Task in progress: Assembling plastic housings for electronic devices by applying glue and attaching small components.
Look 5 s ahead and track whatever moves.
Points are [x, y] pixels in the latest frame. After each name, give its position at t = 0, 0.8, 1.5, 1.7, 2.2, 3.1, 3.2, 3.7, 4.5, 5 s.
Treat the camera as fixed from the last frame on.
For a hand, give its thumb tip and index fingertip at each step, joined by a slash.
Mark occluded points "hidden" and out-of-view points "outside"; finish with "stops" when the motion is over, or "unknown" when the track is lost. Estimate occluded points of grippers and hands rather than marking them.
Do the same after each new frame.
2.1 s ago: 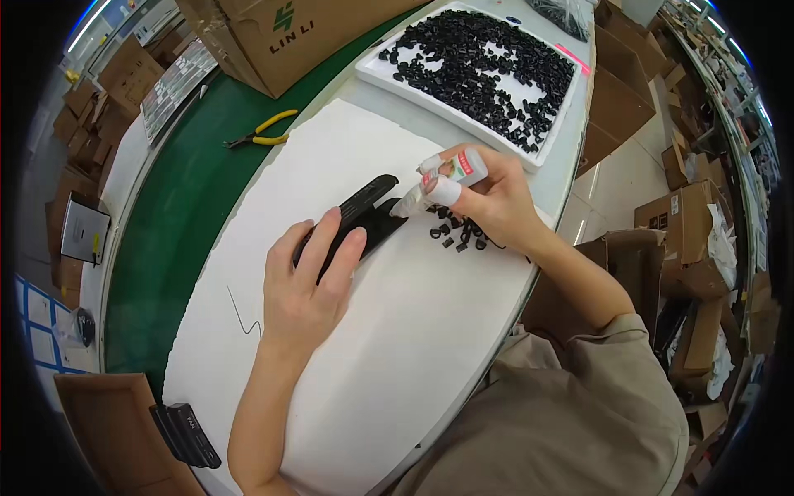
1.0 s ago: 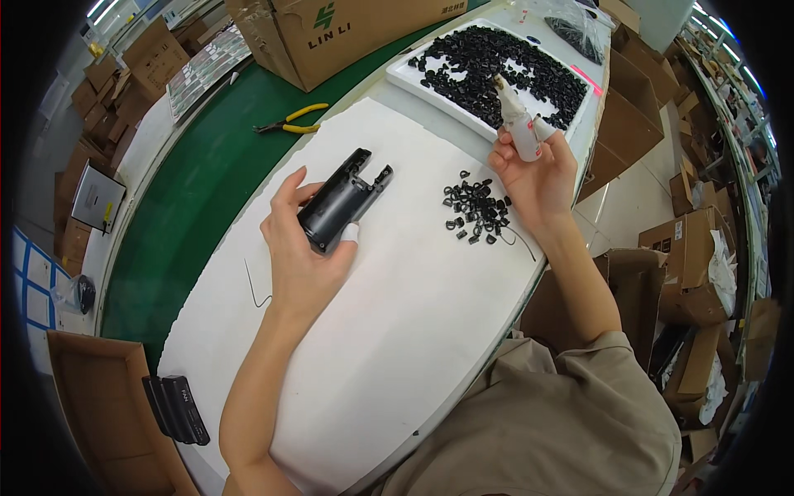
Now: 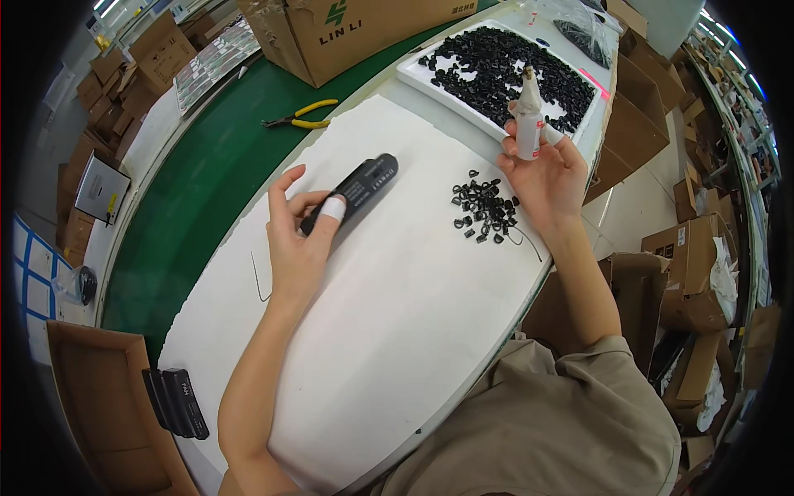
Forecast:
white glue bottle with red label: [528, 120] [527, 116] [385, 39] [352, 45] [350, 60] stops
black plastic housing: [352, 195] [372, 200] [373, 200] [372, 203] [376, 201] [376, 199] [383, 202] [383, 220] stops
left hand: [340, 204]/[306, 170] [354, 235]/[355, 186] [352, 238]/[346, 188] [353, 238]/[347, 187] [362, 237]/[354, 188] [355, 235]/[354, 185] [357, 238]/[355, 189] [386, 249]/[362, 197] [393, 246]/[344, 175] [391, 247]/[341, 176]
right hand: [553, 132]/[510, 108] [551, 133]/[514, 109] [380, 57]/[382, 36] [347, 65]/[357, 43] [348, 78]/[360, 61] [450, 153]/[422, 131] [447, 168]/[409, 135] [427, 174]/[408, 161] [432, 179]/[409, 166] [434, 180]/[408, 165]

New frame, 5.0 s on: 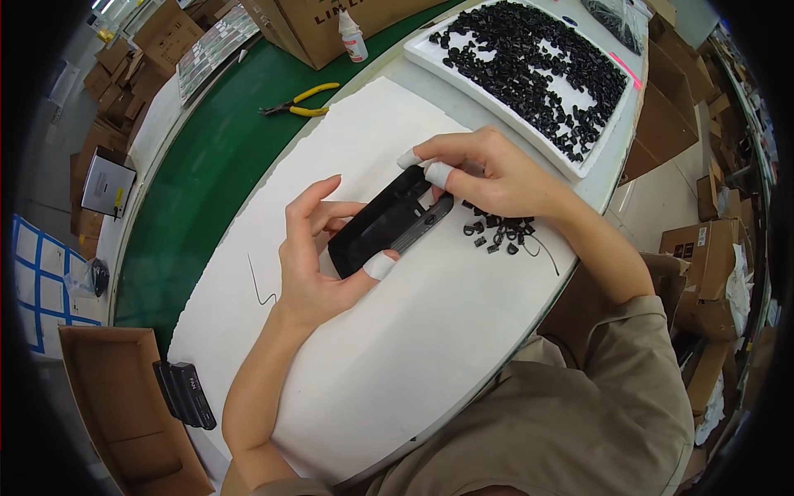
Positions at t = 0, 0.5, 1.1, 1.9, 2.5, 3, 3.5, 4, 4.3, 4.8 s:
black plastic housing: [387, 223] [334, 184] [169, 249] stops
black plastic housing: hidden hidden hidden [183, 379] [410, 229] [396, 227] stops
black plastic housing: hidden hidden hidden [197, 376] [401, 281] [382, 286] [382, 281] [380, 284] [373, 286] [368, 291]
black plastic housing: [192, 394] [192, 394] [192, 394] [204, 383] [408, 330] [410, 339] stops
left hand: [393, 253]/[335, 177] [337, 212]/[279, 153] [163, 258]/[139, 251] [224, 400]/[165, 357] [385, 356]/[413, 239] [335, 328]/[331, 263] [324, 323]/[340, 266] [324, 328]/[344, 264] [319, 333]/[329, 265] [375, 309]/[371, 217]
right hand: [444, 178]/[415, 159] [449, 155]/[418, 123] [466, 144]/[441, 128] [506, 156]/[483, 125] [495, 269]/[477, 218] [530, 220]/[513, 173] [515, 240]/[514, 221] [456, 380]/[489, 320] [490, 313]/[516, 287] [460, 383]/[450, 377]

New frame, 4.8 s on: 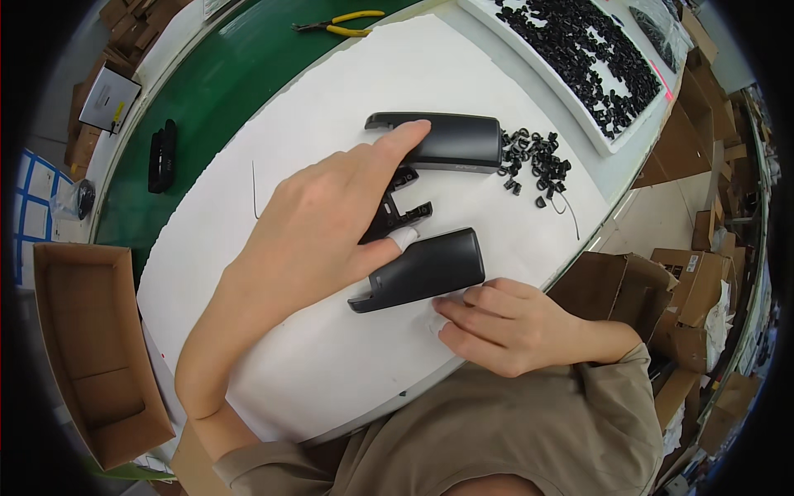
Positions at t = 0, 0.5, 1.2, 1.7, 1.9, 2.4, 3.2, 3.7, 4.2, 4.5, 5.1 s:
black plastic housing: [439, 140] [431, 138] [290, 58] [412, 94] [433, 169] [402, 141] [415, 119] [406, 118] [408, 119] [410, 119] [410, 111]
black plastic housing: [387, 213] [349, 227] [349, 227] [349, 227] [346, 295] [336, 326] stops
black plastic housing: [421, 270] [421, 270] [421, 270] [421, 270] [433, 311] [450, 338] stops
small black plastic clip: hidden hidden [506, 279] [503, 279] [504, 285] [508, 245] hidden hidden hidden hidden hidden
left hand: [390, 236]/[411, 129] [361, 196]/[357, 130] [266, 54]/[263, 38] [415, 118]/[426, 82] [428, 194]/[443, 161] [410, 161]/[417, 89] [414, 153]/[419, 84] [414, 160]/[419, 85] [414, 168]/[418, 88] [418, 163]/[420, 87] [416, 129]/[420, 86]
right hand: [464, 336]/[457, 326] [505, 315]/[493, 309] [523, 279]/[521, 255] [522, 285]/[517, 266] [525, 288]/[517, 267] [531, 254]/[524, 227] [469, 128]/[454, 110] [474, 142]/[464, 123] [471, 149]/[463, 133] [471, 147]/[464, 130] outside

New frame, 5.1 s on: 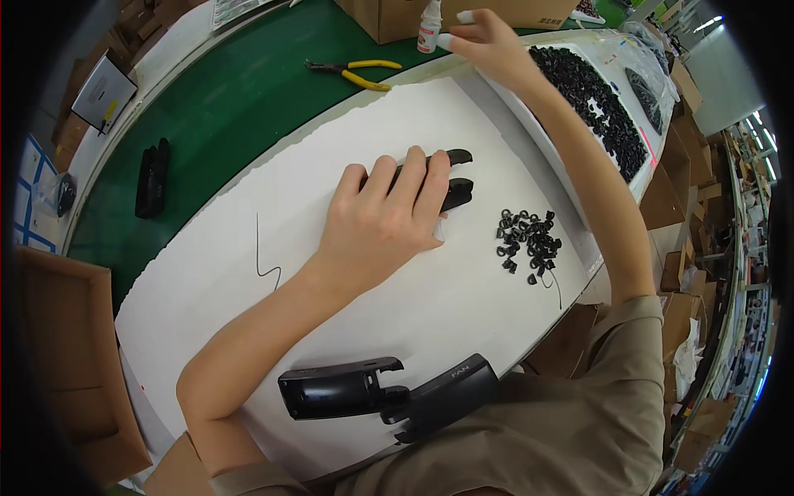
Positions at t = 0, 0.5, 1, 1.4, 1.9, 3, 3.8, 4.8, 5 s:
white glue bottle with red label: [429, 27] [433, 25] [576, 160] [545, 187] [537, 193] [536, 194] [550, 175] [513, 91] [512, 92]
black plastic housing: [416, 182] [414, 182] [423, 185] [431, 187] [429, 188] [428, 189] [422, 184] [445, 193] [434, 184]
left hand: [418, 200]/[430, 161] [418, 204]/[437, 157] [414, 216]/[439, 169] [412, 216]/[436, 169] [410, 215]/[435, 172] [412, 214]/[435, 175] [411, 204]/[427, 151] [387, 216]/[396, 197] [383, 222]/[391, 201]
right hand: [448, 44]/[462, 20] [432, 18]/[444, 10] [603, 146]/[570, 149] [517, 195]/[529, 178] [497, 205]/[514, 180] [495, 208]/[513, 181] [555, 159]/[538, 163] [505, 110]/[515, 84] [503, 112]/[514, 84]

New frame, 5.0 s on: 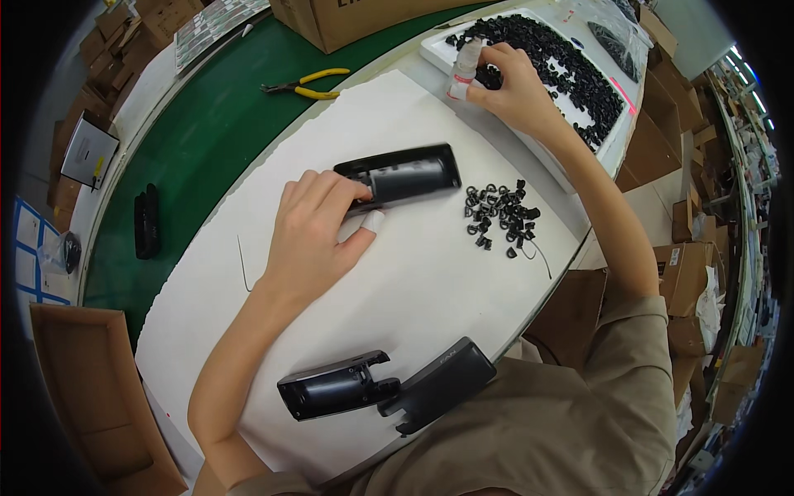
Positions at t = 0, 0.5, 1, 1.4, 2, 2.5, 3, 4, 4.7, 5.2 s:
white glue bottle with red label: [465, 69] [463, 69] [463, 69] [463, 69] [463, 69] [463, 69] [463, 69] [517, 153] [483, 203] [486, 202]
black plastic housing: [399, 176] [400, 168] [402, 164] [397, 158] [398, 160] [401, 164] [414, 168] [414, 172] [420, 175] hidden
left hand: [357, 222]/[360, 201] [357, 226]/[354, 208] [357, 224]/[357, 212] [351, 221]/[353, 209] [354, 221]/[357, 209] [367, 230]/[370, 229] [370, 228]/[370, 231] [368, 229]/[371, 232] [373, 230]/[366, 247] unknown
right hand: [464, 91]/[471, 61] [502, 184]/[497, 170] [489, 188]/[480, 174] [481, 174]/[471, 168] [479, 190]/[476, 174] [434, 209]/[422, 187] [434, 229]/[411, 207] [538, 146]/[518, 127] [447, 216]/[464, 188] [449, 212]/[464, 190]

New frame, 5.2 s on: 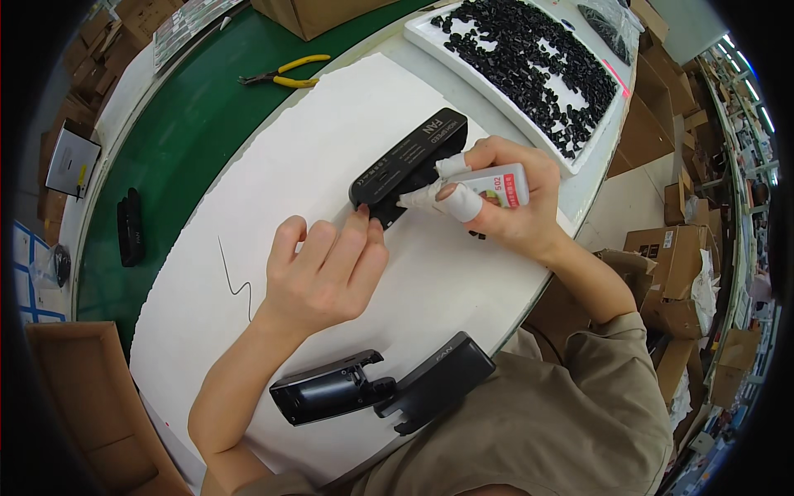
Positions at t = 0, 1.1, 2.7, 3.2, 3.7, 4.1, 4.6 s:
white glue bottle with red label: [479, 188] [480, 187] [475, 186] [473, 189] [472, 191] [472, 192] [513, 146]

